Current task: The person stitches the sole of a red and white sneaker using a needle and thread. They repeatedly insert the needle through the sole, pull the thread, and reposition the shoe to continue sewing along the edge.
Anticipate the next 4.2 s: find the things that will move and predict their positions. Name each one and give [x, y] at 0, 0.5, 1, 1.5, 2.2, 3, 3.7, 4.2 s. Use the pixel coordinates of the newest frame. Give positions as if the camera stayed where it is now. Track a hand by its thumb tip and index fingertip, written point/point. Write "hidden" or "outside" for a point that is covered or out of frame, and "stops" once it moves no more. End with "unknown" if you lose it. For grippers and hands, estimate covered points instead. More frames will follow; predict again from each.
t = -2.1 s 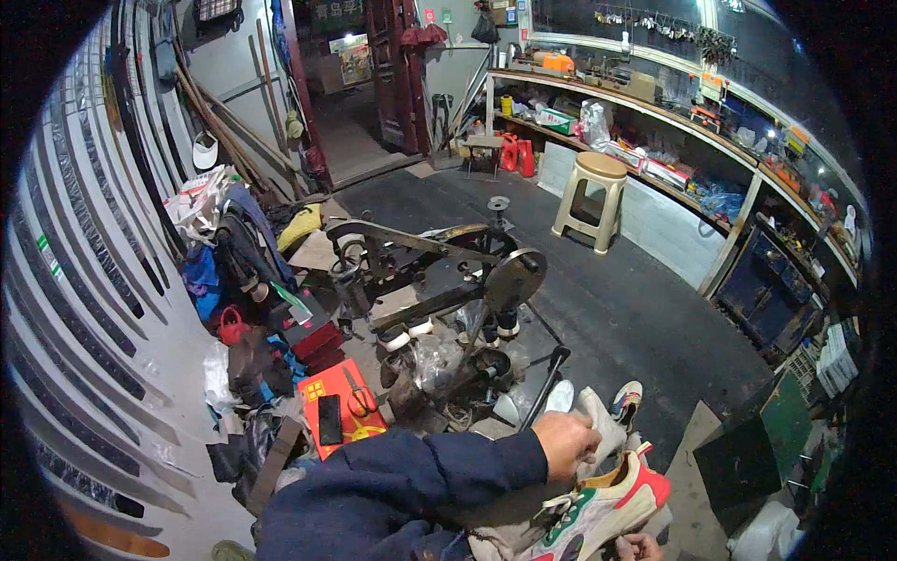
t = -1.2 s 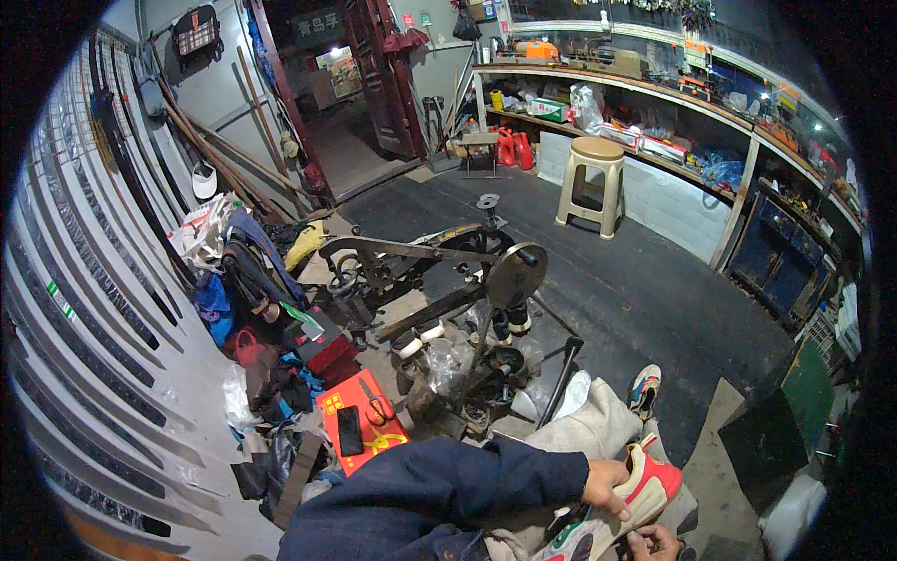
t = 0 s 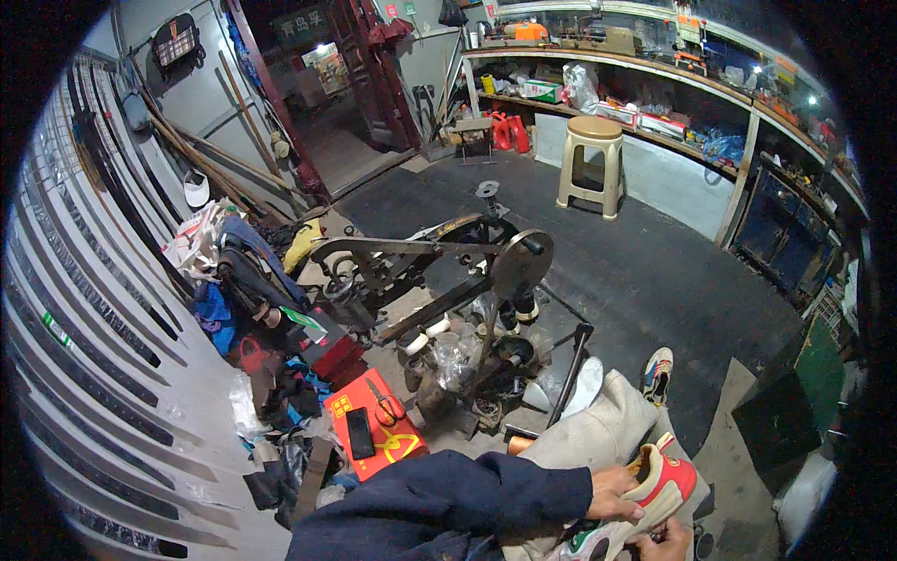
metal stitching awl needle: [655, 534] [662, 539] [648, 538] [673, 549] [642, 529] [633, 537] [634, 557] [643, 548]
tan sewing thread: hidden hidden hidden hidden [631, 432] [641, 522] stops
left hand: [641, 515]/[629, 506] [640, 514]/[629, 508] [642, 509]/[635, 503] [646, 512]/[640, 499] [621, 406]/[606, 430] [619, 536]/[623, 525] [612, 530]/[616, 519] [614, 529]/[618, 519]
right hand: [639, 536]/[651, 516] [646, 540]/[659, 538] [654, 545]/[651, 513] [650, 553]/[655, 550] [616, 523]/[637, 523] [627, 539]/[649, 525] [627, 558]/[628, 557] [638, 546]/[642, 537]

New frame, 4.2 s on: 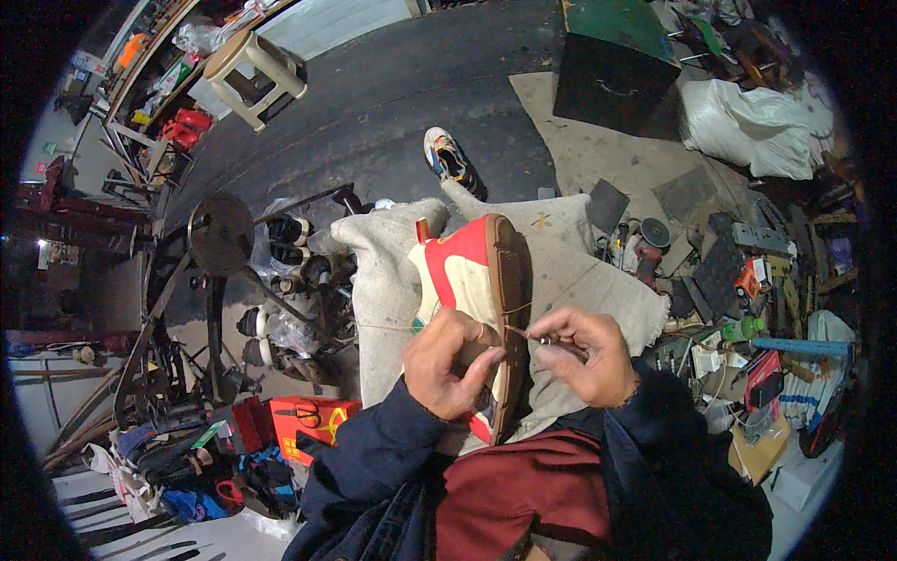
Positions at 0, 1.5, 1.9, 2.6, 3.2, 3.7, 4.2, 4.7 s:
red and white sneaker: [481, 311] [482, 311] [482, 312] [473, 322] [466, 319] [482, 321] [501, 313] [505, 318]
metal stitching awl needle: [549, 342] [617, 323] [651, 249] [562, 306] [523, 341] [539, 330] [573, 313] [568, 317]
tan sewing thread: [514, 327] [511, 317] [509, 314] [513, 325] [371, 289] [382, 287] hidden hidden
left hand: [497, 351]/[484, 344] [488, 326]/[487, 324] [490, 326]/[490, 322] [279, 272]/[300, 277] [270, 226]/[280, 241] [295, 247]/[302, 250] [483, 307]/[469, 267] [520, 348]/[525, 298]
right hand: [540, 347]/[537, 333] [635, 309]/[616, 304] [690, 249]/[670, 216] [540, 301]/[542, 314] [488, 344]/[523, 344] [507, 337]/[532, 339] [545, 318]/[566, 323] [539, 322]/[555, 325]

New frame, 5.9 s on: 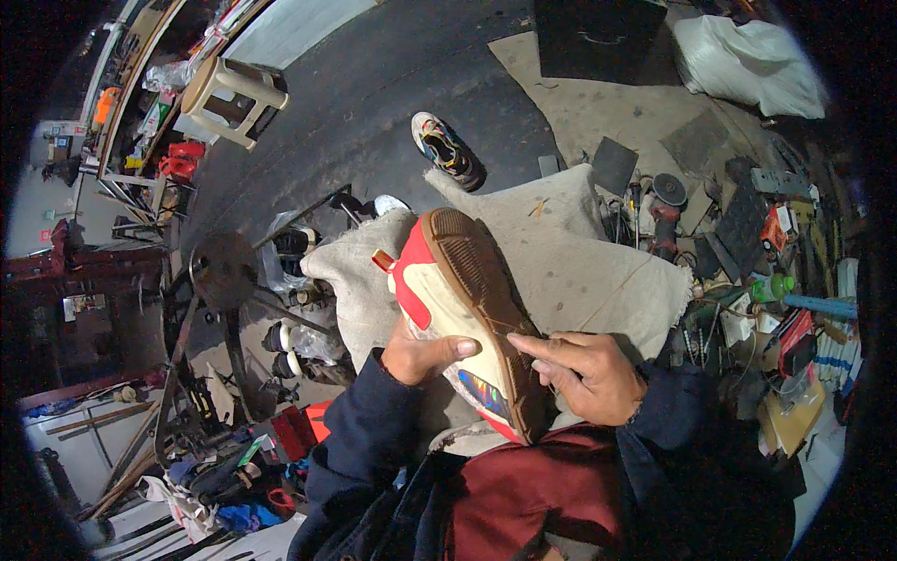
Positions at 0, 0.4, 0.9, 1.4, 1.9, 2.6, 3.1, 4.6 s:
red and white sneaker: [465, 320] [464, 319] [462, 309] [462, 310] [458, 301] [482, 324] stops
metal stitching awl needle: [533, 356] [529, 330] [526, 322] [527, 320] [509, 325] [541, 343] stops
tan sewing thread: [505, 324] [505, 324] hidden hidden hidden hidden hidden [374, 325]
left hand: [476, 349]/[471, 281] [486, 346]/[484, 282] [489, 339]/[491, 283] [486, 342]/[485, 288] [483, 337]/[480, 282] [389, 302]/[438, 292] [428, 321]/[441, 312] [471, 360]/[488, 313]
right hand: [544, 366]/[514, 335] [554, 343]/[523, 329] [535, 332]/[508, 325] [528, 336]/[513, 326] [504, 331]/[514, 322] [538, 350]/[543, 337] stops

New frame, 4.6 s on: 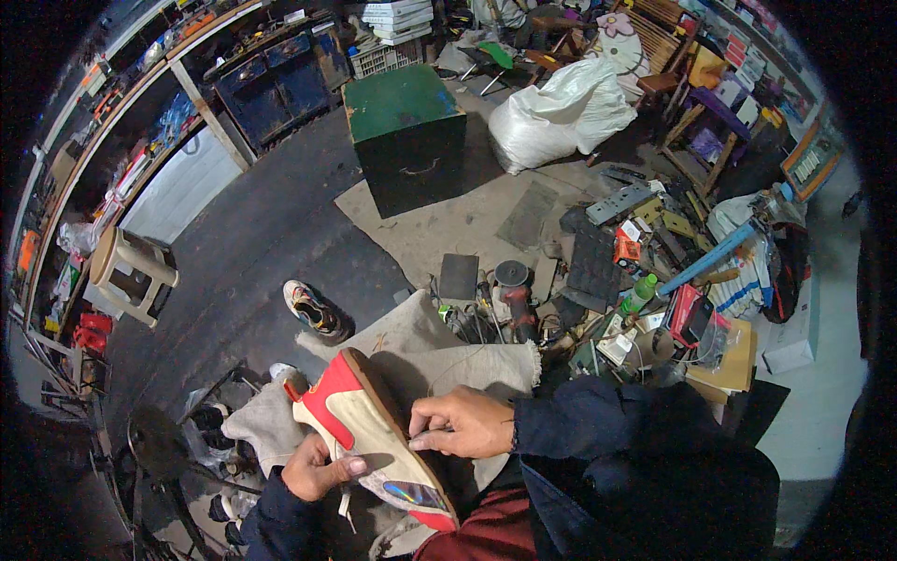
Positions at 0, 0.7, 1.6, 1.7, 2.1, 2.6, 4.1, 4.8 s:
metal stitching awl needle: [418, 440] [421, 426] [499, 401] [470, 421] [485, 432] [416, 422] [434, 438] [445, 442]
tan sewing thread: [285, 457] [287, 457] [442, 420] [425, 429] [437, 433] [302, 453] [401, 443] [402, 451]
left hand: [365, 466]/[371, 431] [363, 453]/[370, 450] [362, 452]/[364, 439] [361, 447]/[364, 433] [366, 443]/[369, 427] [271, 458]/[287, 477] [394, 466]/[380, 459] [388, 467]/[370, 446]
right hand: [414, 447]/[419, 434] [412, 464]/[424, 436] [490, 427]/[479, 395] [480, 441]/[441, 402] [480, 422]/[489, 429] [403, 464]/[418, 435] [427, 449]/[417, 430] [445, 455]/[443, 450]

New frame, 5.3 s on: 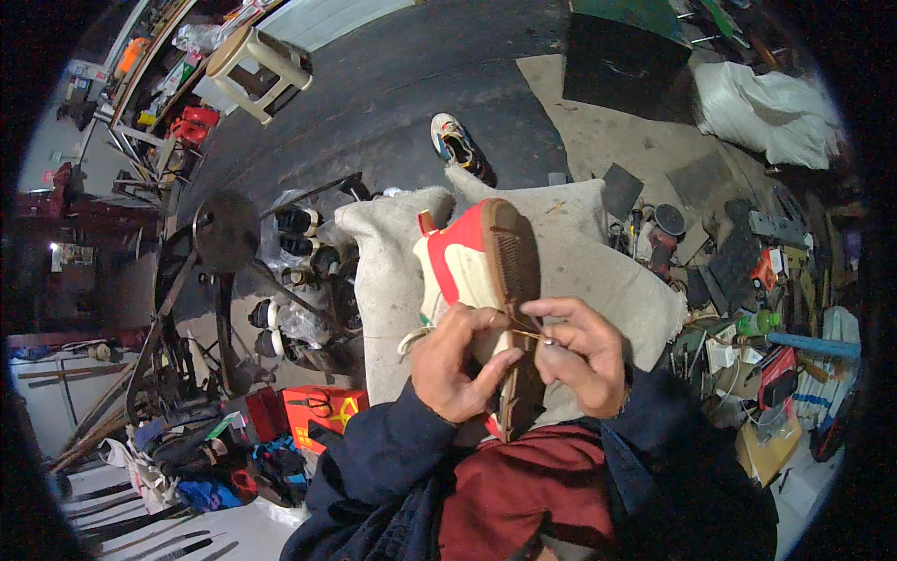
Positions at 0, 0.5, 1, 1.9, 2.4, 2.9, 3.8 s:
metal stitching awl needle: [545, 339] [550, 345] [600, 307] [674, 300] [746, 298] [616, 331] [536, 349]
tan sewing thread: [521, 331] [527, 347] [531, 316] [537, 318] [537, 317] [526, 321] [363, 263]
left hand: [508, 353]/[500, 321] [504, 365]/[517, 348] [489, 325]/[493, 320] [475, 323]/[492, 320] [457, 319]/[481, 335] [238, 293]/[262, 295] [263, 196]/[281, 202]
right hand: [538, 357]/[524, 307] [546, 354]/[540, 318] [607, 313]/[590, 303] [710, 245]/[701, 243] [757, 281]/[758, 264] [588, 313]/[573, 334] [490, 358]/[532, 351]

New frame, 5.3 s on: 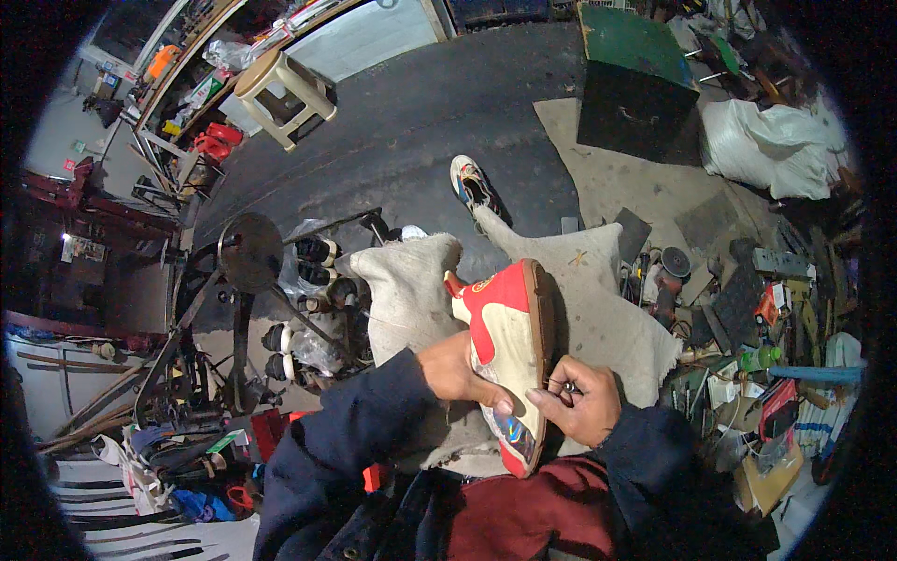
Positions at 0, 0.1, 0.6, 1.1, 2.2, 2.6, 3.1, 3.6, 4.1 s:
red and white sneaker: [510, 359] [510, 360] [500, 363] [493, 363] [499, 354] [500, 353] [501, 356] [516, 361] [520, 361]
metal stitching awl needle: [569, 387] [569, 385] [650, 339] [557, 418] [547, 395] [540, 398] [547, 394] [572, 385] [574, 390]
tan sewing thread: hidden hidden [536, 379] [566, 364] [566, 364] [566, 364] [519, 352] [473, 339] [446, 334]
left hand: [509, 407]/[531, 361] [515, 405]/[538, 359] [503, 403]/[518, 352] [495, 397]/[502, 352] [513, 405]/[521, 357] [506, 406]/[520, 365] [513, 404]/[525, 357] [471, 342]/[485, 342] [413, 336]/[415, 329]
right hand: [533, 395]/[560, 394] [534, 396]/[559, 392] [646, 345]/[643, 321] [567, 429]/[548, 397] [566, 402]/[538, 384] [545, 406]/[530, 391] [548, 402]/[542, 395] [572, 396]/[564, 387] [568, 399]/[561, 389]

